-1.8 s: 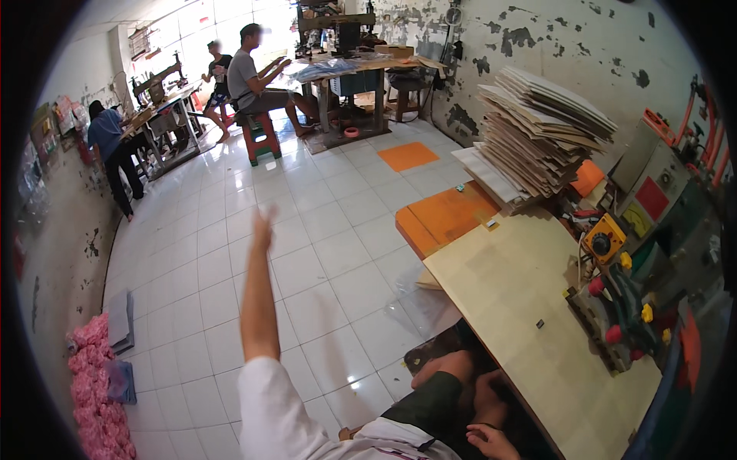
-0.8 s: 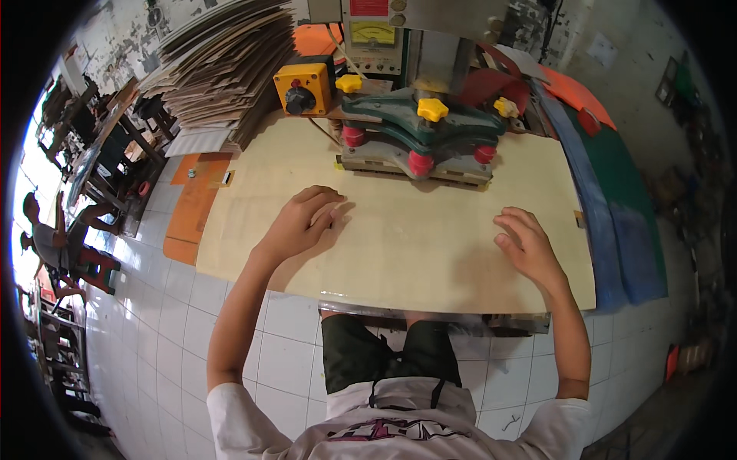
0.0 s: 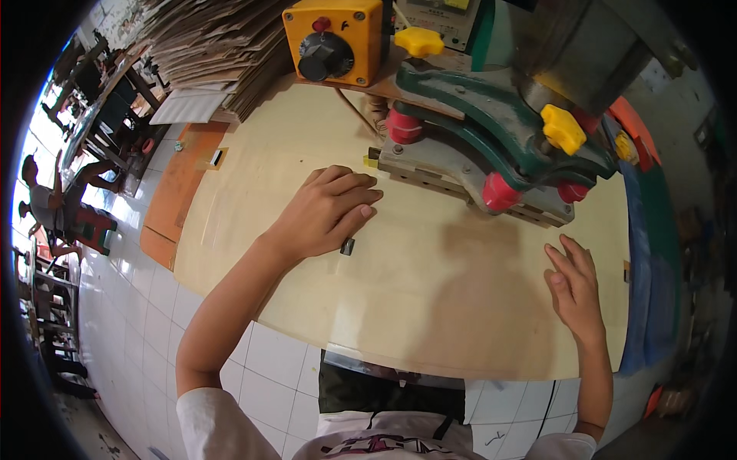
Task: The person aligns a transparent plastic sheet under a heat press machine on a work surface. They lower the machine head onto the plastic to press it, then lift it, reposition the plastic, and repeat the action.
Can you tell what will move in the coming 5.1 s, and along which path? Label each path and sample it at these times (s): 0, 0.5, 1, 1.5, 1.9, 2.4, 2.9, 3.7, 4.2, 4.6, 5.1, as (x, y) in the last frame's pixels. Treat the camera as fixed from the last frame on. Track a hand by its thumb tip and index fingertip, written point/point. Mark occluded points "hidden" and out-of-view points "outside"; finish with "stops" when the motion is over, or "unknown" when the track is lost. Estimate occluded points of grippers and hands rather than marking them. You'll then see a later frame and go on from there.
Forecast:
transparent plastic sheet: (443, 287) (444, 285) (440, 287) (441, 287) (434, 284) (432, 285) (430, 279) (432, 264) (434, 273) (423, 272) (416, 268)
left hand: (368, 207)/(376, 196) (368, 207)/(375, 195) (366, 208)/(373, 196) (367, 208)/(374, 194) (363, 208)/(371, 193) (365, 207)/(373, 193) (341, 168)/(347, 154) (276, 194)/(256, 169) (254, 180)/(237, 163) (253, 184)/(236, 167) (272, 183)/(245, 165)
right hand: (552, 271)/(552, 248) (522, 274)/(525, 248) (521, 274)/(524, 249) (521, 276)/(526, 251) (520, 277)/(523, 250) (520, 277)/(523, 250) (541, 271)/(536, 247) (568, 278)/(584, 250) (580, 272)/(598, 253) (588, 267)/(603, 248) unknown

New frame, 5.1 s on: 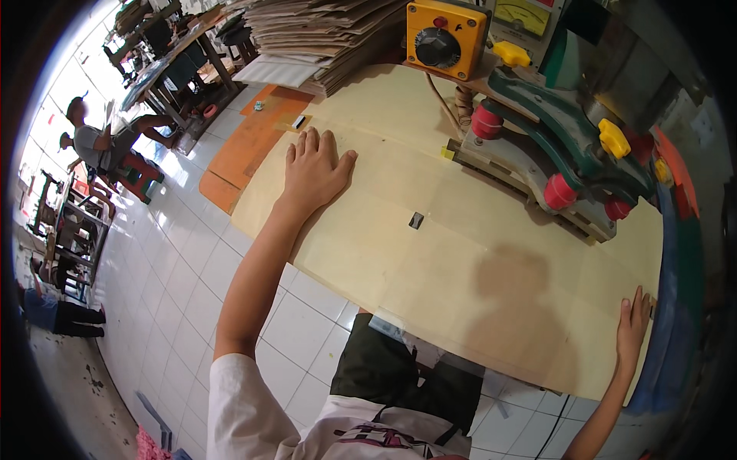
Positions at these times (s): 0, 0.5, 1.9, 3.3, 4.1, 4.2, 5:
transparent plastic sheet: (461, 270) (472, 277) stops
left hand: (350, 155)/(325, 134) (345, 152)/(323, 127) (370, 151)/(354, 125) (405, 161)/(383, 128) unknown

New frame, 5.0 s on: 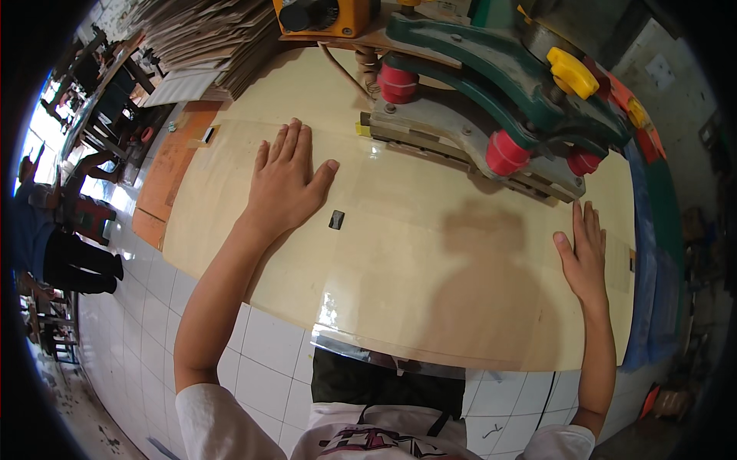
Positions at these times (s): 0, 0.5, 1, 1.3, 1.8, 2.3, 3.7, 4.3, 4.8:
transparent plastic sheet: (426, 264) (444, 261) (441, 262) (439, 262) (423, 260) (428, 261) hidden hidden (426, 265)

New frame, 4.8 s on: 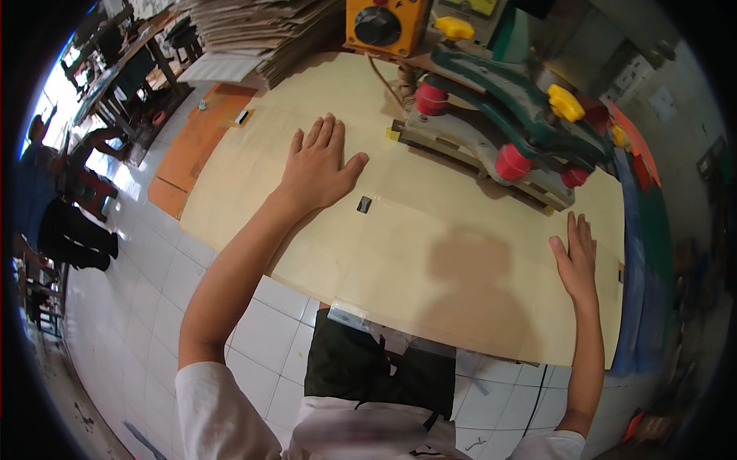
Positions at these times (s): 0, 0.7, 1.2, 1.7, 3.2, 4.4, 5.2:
transparent plastic sheet: (432, 259) (456, 262) (454, 259) stops
left hand: (360, 156)/(333, 120) (241, 142)/(248, 139) (238, 148)/(246, 152) (240, 153)/(246, 158) (234, 153)/(243, 156) (235, 152)/(244, 155) (250, 151)/(256, 155)
right hand: (553, 239)/(572, 214) (606, 302)/(602, 300) (602, 311)/(595, 311) (600, 311)/(593, 320) (620, 312)/(609, 326) (614, 286)/(619, 287) (610, 277)/(618, 272)

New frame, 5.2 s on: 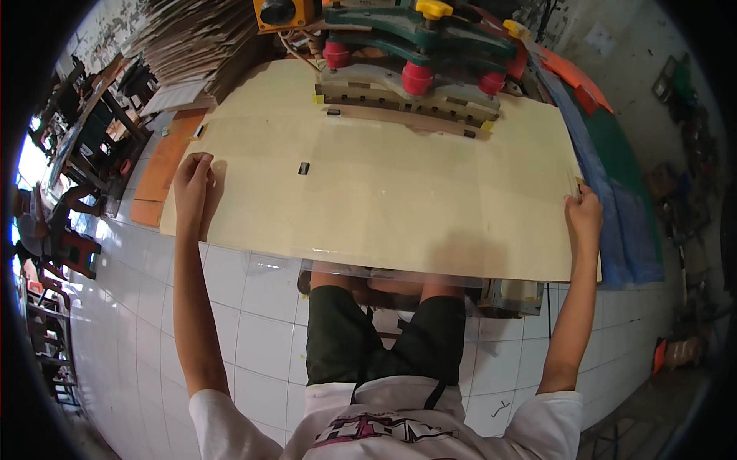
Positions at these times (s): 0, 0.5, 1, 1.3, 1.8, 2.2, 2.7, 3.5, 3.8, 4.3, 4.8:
transparent plastic sheet: (394, 201) (386, 193) (403, 205) (392, 209) (390, 211) (391, 204) (414, 131) (451, 108) (458, 122) (453, 103) (433, 104)
left hand: (206, 158)/(212, 161) (259, 112)/(260, 104) (286, 128)/(288, 117) (289, 127)/(285, 119) (292, 119)/(284, 117) (293, 114)/(286, 114) (286, 64)/(274, 66) (364, 11)/outside (460, 55)/(438, 4) (418, 27)/(392, 29) outside/(322, 1)
right hand: (569, 195)/(576, 189) (570, 283)/(568, 282) (616, 202)/(626, 193) (501, 171)/(507, 149) (480, 178)/(492, 160) (500, 179)/(515, 172) (575, 135)/(585, 112) (495, 63)/(492, 62) (482, 70)/(486, 69) (497, 75)/(492, 74) (503, 97)/(493, 93)

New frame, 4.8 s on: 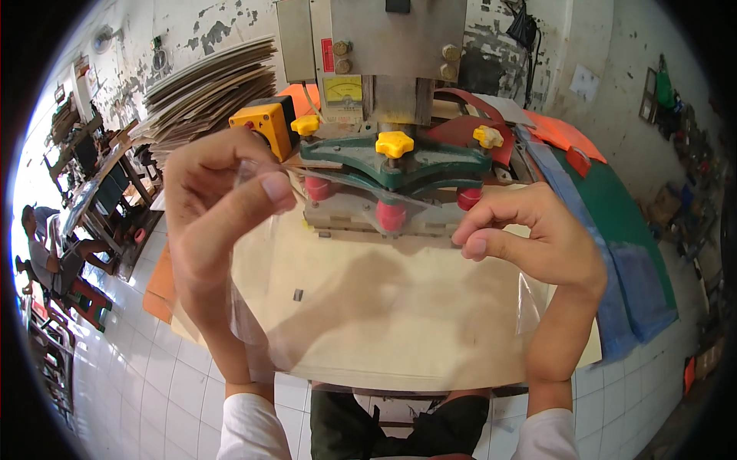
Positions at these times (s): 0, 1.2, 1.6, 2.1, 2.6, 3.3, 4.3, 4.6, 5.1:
transparent plastic sheet: (386, 287) (417, 242) (415, 229) (415, 217) (406, 215) (403, 341) (401, 371) (397, 387) (389, 325)
left hand: (274, 188)/(269, 189) (221, 146)/(222, 156) (211, 140)/(213, 154) (214, 139)/(216, 149) (250, 154)/(248, 150) (224, 401)/(224, 271) (295, 378)/(304, 351) (233, 349)/(238, 345) (272, 265)/(274, 263)
right hand: (472, 243)/(463, 236) (540, 211)/(550, 206) (547, 204)/(547, 183) (561, 181)/(554, 158) (596, 181)/(593, 171) (663, 289)/(647, 271) (511, 375)/(510, 340) (579, 314)/(576, 306) (542, 282)/(542, 276)

